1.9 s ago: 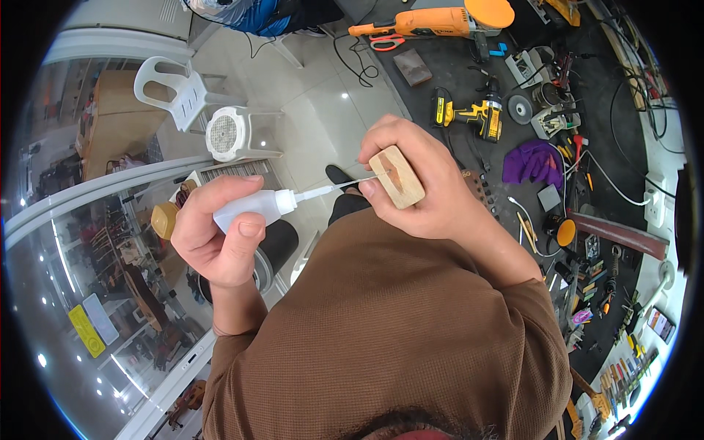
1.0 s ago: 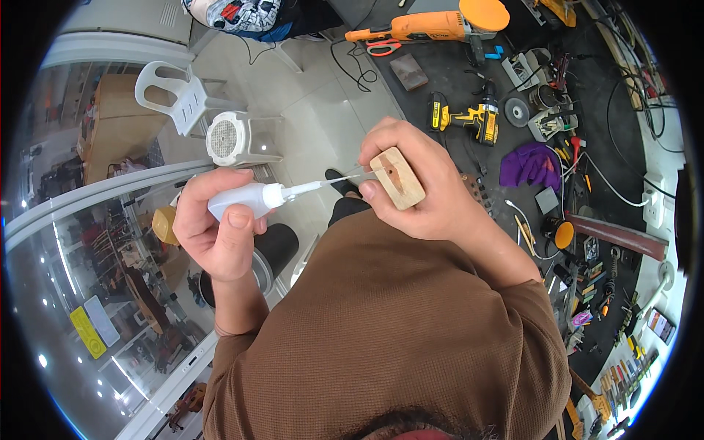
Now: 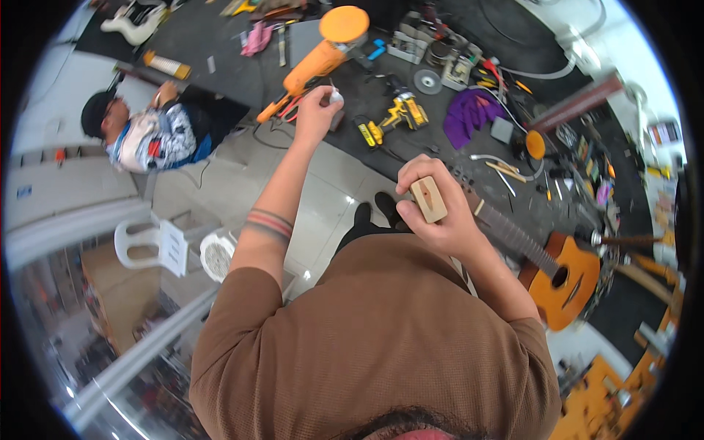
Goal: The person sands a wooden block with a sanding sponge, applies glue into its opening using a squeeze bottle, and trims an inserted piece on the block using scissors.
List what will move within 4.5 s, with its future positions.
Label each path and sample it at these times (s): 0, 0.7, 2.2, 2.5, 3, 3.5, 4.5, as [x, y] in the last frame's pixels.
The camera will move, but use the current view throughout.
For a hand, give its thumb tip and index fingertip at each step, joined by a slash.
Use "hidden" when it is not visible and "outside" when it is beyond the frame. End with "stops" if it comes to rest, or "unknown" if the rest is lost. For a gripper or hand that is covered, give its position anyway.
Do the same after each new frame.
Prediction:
small wooden block: [429, 199] [459, 242] [581, 249] [571, 266] [558, 269] [540, 276] [356, 322]
white glue squeeze bottle: [334, 99] [350, 93] stops
left hand: [338, 104]/[333, 94] [350, 96]/[349, 82] [574, 269]/[590, 222] [564, 279]/[581, 249] [553, 283]/[566, 256] [535, 288]/[548, 266] [378, 330]/[359, 313]
right hand: [397, 207]/[402, 185] [430, 232]/[450, 220] [617, 280]/[642, 249] unknown

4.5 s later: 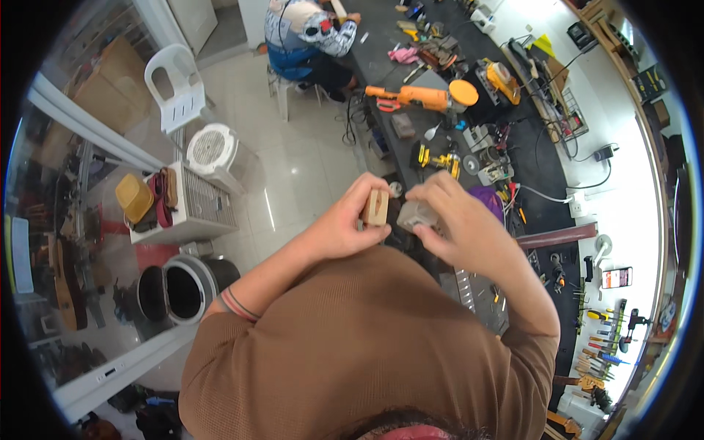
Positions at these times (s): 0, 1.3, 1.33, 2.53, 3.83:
small wooden block: [376, 207] [410, 242] [409, 242] [402, 238] [402, 195]
clear square container of brown powder: [416, 217] [431, 249] [431, 249] [428, 241] [425, 199]
small clear square lid: [424, 214] hidden hidden hidden [478, 183]
left hand: [382, 231]/[390, 196] [424, 265]/[424, 239] [423, 266]/[423, 239] [419, 261]/[421, 234] [427, 214]/[420, 191]
right hand: [423, 226]/[416, 195] [430, 267]/[447, 242] [430, 268]/[447, 243] [436, 262]/[454, 239] [474, 187]/[484, 179]

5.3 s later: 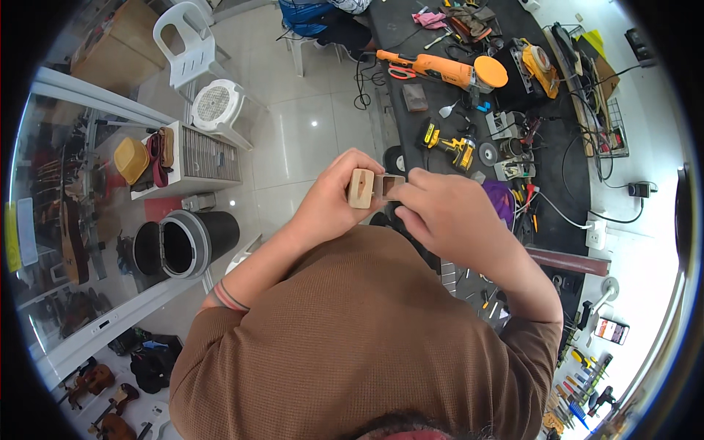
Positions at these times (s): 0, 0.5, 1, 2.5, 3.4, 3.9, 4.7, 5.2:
small wooden block: [361, 188] [348, 193] [346, 189] [356, 185] [364, 189] stops
clear square container of brown powder: [391, 187] [376, 194] [372, 190] [387, 187] hidden hidden hidden hidden
left hand: [381, 202]/[377, 175] [369, 210]/[360, 182] [366, 210]/[356, 182] [378, 210]/[367, 181] [384, 206]/[370, 184] [388, 208]/[373, 185] [388, 213]/[376, 180] [391, 215]/[378, 179]
right hand: [409, 208]/[407, 201] [386, 212]/[380, 201] [388, 210]/[381, 204] [388, 189]/[391, 190] [371, 189]/[370, 181] [373, 193]/[376, 183] [385, 194]/[367, 181] [392, 201]/[369, 183]

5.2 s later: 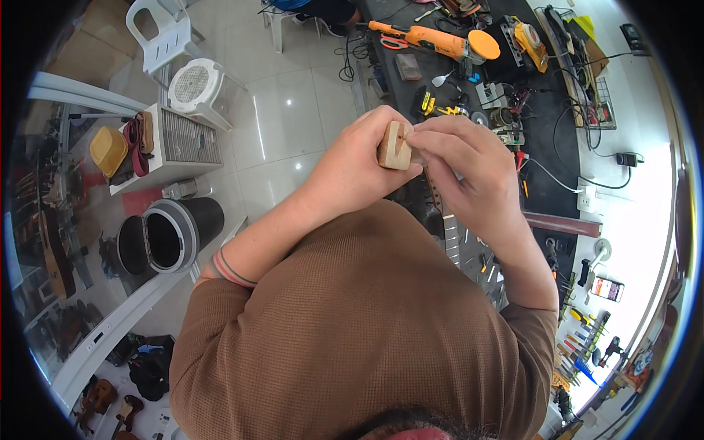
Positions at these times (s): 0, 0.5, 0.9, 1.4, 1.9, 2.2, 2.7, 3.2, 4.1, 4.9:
small wooden block: [396, 145] [397, 145] [397, 143] [398, 142] [397, 142] [398, 147] [398, 151] [399, 154] [386, 150] [364, 147]
left hand: [421, 172]/[406, 136] [420, 171]/[408, 136] [421, 169]/[409, 134] [421, 168]/[408, 134] [417, 165]/[407, 133] [419, 170]/[407, 137] [419, 174]/[408, 142] [423, 178]/[412, 147] [411, 173]/[399, 144] [382, 174]/[382, 143]
right hand: [430, 155]/[413, 135] [432, 155]/[414, 133] [434, 155]/[417, 133] [432, 159]/[418, 137] [431, 167]/[412, 145] [433, 161]/[419, 138] [429, 166]/[419, 140] [432, 177]/[421, 151] [419, 167]/[405, 141] [396, 171]/[390, 137]

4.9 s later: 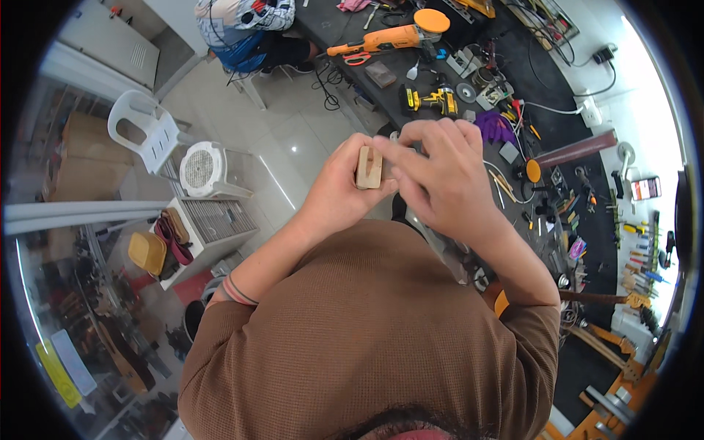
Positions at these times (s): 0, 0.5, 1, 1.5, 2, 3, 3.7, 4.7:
small wooden block: [370, 167] [406, 163] [421, 142] [429, 133] [414, 139] [367, 194] [447, 201] [544, 229]
clear square container of brown powder: hidden hidden hidden [451, 123] [435, 126] [396, 197] [465, 218] hidden
small clear square lid: [469, 115] [469, 115] [469, 115] [469, 115] [476, 103] [404, 200] [472, 224] hidden
left hand: [395, 183]/[383, 158] [424, 182]/[424, 154] [439, 153]/[441, 128] [452, 138]/[441, 114] [442, 142]/[425, 118] [392, 210]/[385, 184] [451, 223]/[464, 201] [548, 235]/[542, 229]
right hand: [402, 177]/[383, 152] [439, 184]/[425, 158] [454, 160]/[450, 129] [471, 120]/[474, 107] [475, 108]/[475, 89] [401, 218]/[406, 171] [460, 235]/[487, 203] unknown

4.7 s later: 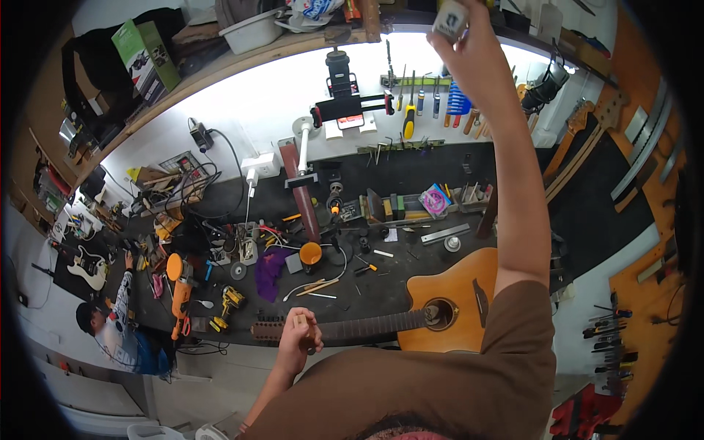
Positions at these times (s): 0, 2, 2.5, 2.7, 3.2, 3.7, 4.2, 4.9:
small wooden block: [301, 323] outside [195, 439] [179, 427] [154, 387] [140, 360] [141, 354] [166, 343]
left hand: [304, 326]/[308, 319] outside/[219, 429] [191, 439]/[197, 430] [171, 423]/[181, 418] [148, 384]/[156, 380] [139, 361]/[140, 351] [141, 355]/[144, 348] [162, 344]/[169, 334]
right hand: [434, 40]/[457, 10] [248, 364]/[258, 371] [215, 406]/[210, 404] [204, 397]/[202, 396] [171, 380]/[159, 374] [151, 371]/[131, 353] [149, 367]/[132, 350] [175, 357]/[160, 337]

